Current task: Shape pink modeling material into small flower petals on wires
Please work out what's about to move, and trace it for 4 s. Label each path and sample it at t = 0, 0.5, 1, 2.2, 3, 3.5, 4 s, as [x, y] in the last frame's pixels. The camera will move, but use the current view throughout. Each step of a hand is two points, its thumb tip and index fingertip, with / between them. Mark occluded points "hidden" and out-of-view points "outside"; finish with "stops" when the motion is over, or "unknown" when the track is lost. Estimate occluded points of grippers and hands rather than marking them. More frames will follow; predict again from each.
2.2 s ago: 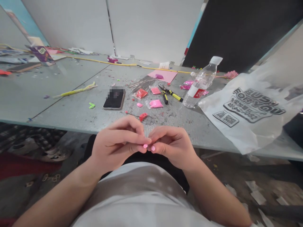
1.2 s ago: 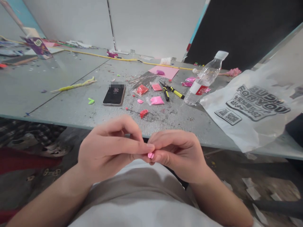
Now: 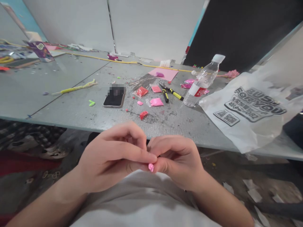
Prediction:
pink clay flower bud: [151, 167] [151, 172] [149, 172] [149, 168] [148, 173] [148, 171] [149, 181]
left hand: [151, 165]/[160, 166] [153, 181]/[160, 176] [148, 173]/[154, 172] [147, 171]/[161, 167] [144, 169]/[153, 170] [149, 177]/[152, 174] [152, 187]/[154, 182]
right hand: [145, 178]/[147, 166] [145, 181]/[151, 166] [147, 179]/[154, 166] [145, 184]/[153, 169] [142, 183]/[153, 173] [142, 185]/[150, 177] [140, 203]/[153, 192]

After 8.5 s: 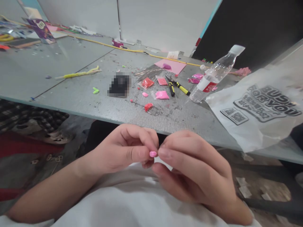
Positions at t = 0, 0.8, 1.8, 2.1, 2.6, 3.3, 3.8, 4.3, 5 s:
pink clay flower bud: [153, 154] [153, 153] [155, 155] [150, 153] [165, 104] [165, 106] stops
small pink clay lump: [145, 95] [145, 95] [145, 95] [145, 95] [145, 95] [146, 90] [147, 81] [147, 84] [146, 88]
left hand: [154, 154]/[150, 163] [151, 155]/[152, 161] [151, 159]/[146, 153] [150, 153]/[144, 150] [146, 112]/[139, 116] [148, 94]/[146, 93] [150, 84]/[149, 86] [154, 86]/[151, 88] [150, 92]/[149, 92]
right hand: [159, 159]/[143, 183] [157, 152]/[145, 152] [153, 162]/[147, 146] [150, 158]/[141, 151] [165, 107]/[165, 109] [172, 105]/[167, 106] [147, 84]/[147, 86] [151, 86]/[152, 88] [162, 80]/[162, 82]

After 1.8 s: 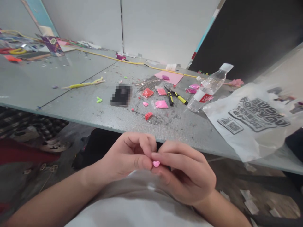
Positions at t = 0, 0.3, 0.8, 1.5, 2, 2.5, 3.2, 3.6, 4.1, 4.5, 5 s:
pink clay flower bud: [156, 164] [151, 162] [164, 114] [165, 115] stops
small pink clay lump: [145, 104] [145, 104] [145, 104] [146, 101] [148, 93] [147, 96] [147, 99] [146, 102] [145, 104] stops
left hand: [152, 168]/[147, 162] [151, 162]/[145, 159] [146, 122]/[140, 125] [148, 103]/[146, 103] [150, 95]/[149, 96] [154, 97]/[151, 98] [150, 101]/[149, 102] [147, 105]/[148, 104] [148, 94]/[146, 94] [154, 85]/[152, 88] [154, 91]/[151, 94]
right hand: [153, 171]/[149, 156] [151, 167]/[144, 160] [165, 116]/[164, 118] [171, 114]/[166, 115] [147, 95]/[147, 97] [151, 97]/[152, 98] [161, 92]/[161, 93] [163, 90]/[160, 91] [163, 87]/[160, 92] [163, 86]/[161, 89] [156, 88]/[156, 89]

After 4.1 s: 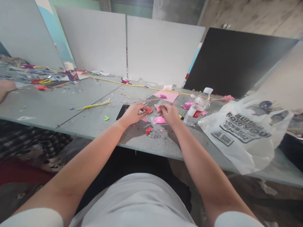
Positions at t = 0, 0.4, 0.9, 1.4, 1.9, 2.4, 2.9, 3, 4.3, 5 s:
pink clay flower bud: [162, 131] [162, 131] [162, 131] [162, 131] [162, 131] hidden hidden hidden [154, 114] [158, 125]
pink clay petal: hidden hidden hidden hidden hidden [154, 110] [179, 111] [179, 111] [188, 110] [172, 129]
left hand: [148, 112]/[146, 112] [152, 105]/[151, 108] [152, 110]/[150, 112] [151, 114]/[150, 116] [152, 117]/[150, 118] [153, 112]/[151, 114] unknown
right hand: [159, 106]/[158, 110] [159, 105]/[158, 108] [154, 108]/[154, 109] [150, 113]/[148, 114] [151, 117]/[153, 114] [156, 111]/[155, 112] [178, 111]/[168, 110] [179, 111]/[168, 110] [190, 106]/[176, 118] [172, 130]/[167, 137]

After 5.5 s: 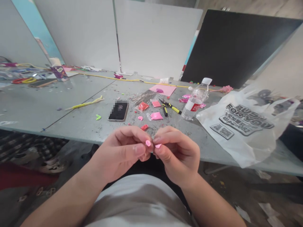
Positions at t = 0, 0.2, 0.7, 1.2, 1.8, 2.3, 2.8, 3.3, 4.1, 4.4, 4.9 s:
pink clay flower bud: [148, 143] [146, 149] [149, 164] [150, 169] [153, 197] [151, 199] [148, 191] [147, 189] [145, 181] [145, 175] [144, 173]
pink clay petal: [158, 146] [154, 154] [155, 163] [155, 171] hidden hidden hidden hidden hidden hidden hidden
left hand: [146, 149]/[146, 144] [147, 152]/[145, 151] [153, 168]/[148, 163] [153, 174]/[154, 169] [154, 208]/[172, 197] [155, 205]/[154, 207] [152, 200]/[158, 192] [154, 198]/[155, 192] [149, 190]/[145, 186] [148, 183]/[150, 177] [149, 186]/[141, 175]
right hand: [152, 148]/[154, 148] [148, 158]/[152, 153] [148, 166]/[156, 156] [146, 175]/[153, 163] [144, 207]/[155, 186] [138, 202]/[158, 185] [139, 190]/[160, 176] [138, 190]/[159, 177] [140, 193]/[153, 175] [141, 190]/[158, 172] [148, 181]/[153, 172]

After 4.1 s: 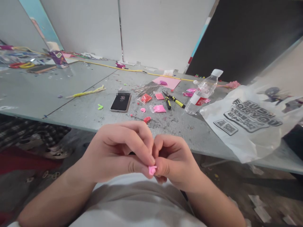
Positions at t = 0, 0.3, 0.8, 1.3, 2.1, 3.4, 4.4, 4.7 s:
pink clay flower bud: [152, 170] [152, 164] [150, 162] [151, 135] [155, 135] [147, 124] hidden hidden
small pink clay lump: [143, 110] [143, 110] [143, 110] [143, 110] [143, 110] [143, 110] [144, 110] [151, 104]
left hand: [156, 178]/[154, 174] [155, 172]/[160, 166] [156, 175]/[149, 164] [154, 141]/[155, 141] [154, 140]/[157, 144] [151, 126]/[149, 131] [138, 107]/[138, 108] unknown
right hand: [149, 182]/[158, 164] [150, 179]/[164, 162] [156, 170]/[161, 161] [157, 146]/[155, 144] [158, 140]/[154, 143] [154, 133]/[148, 132] [143, 110]/[146, 110] [150, 105]/[150, 105]

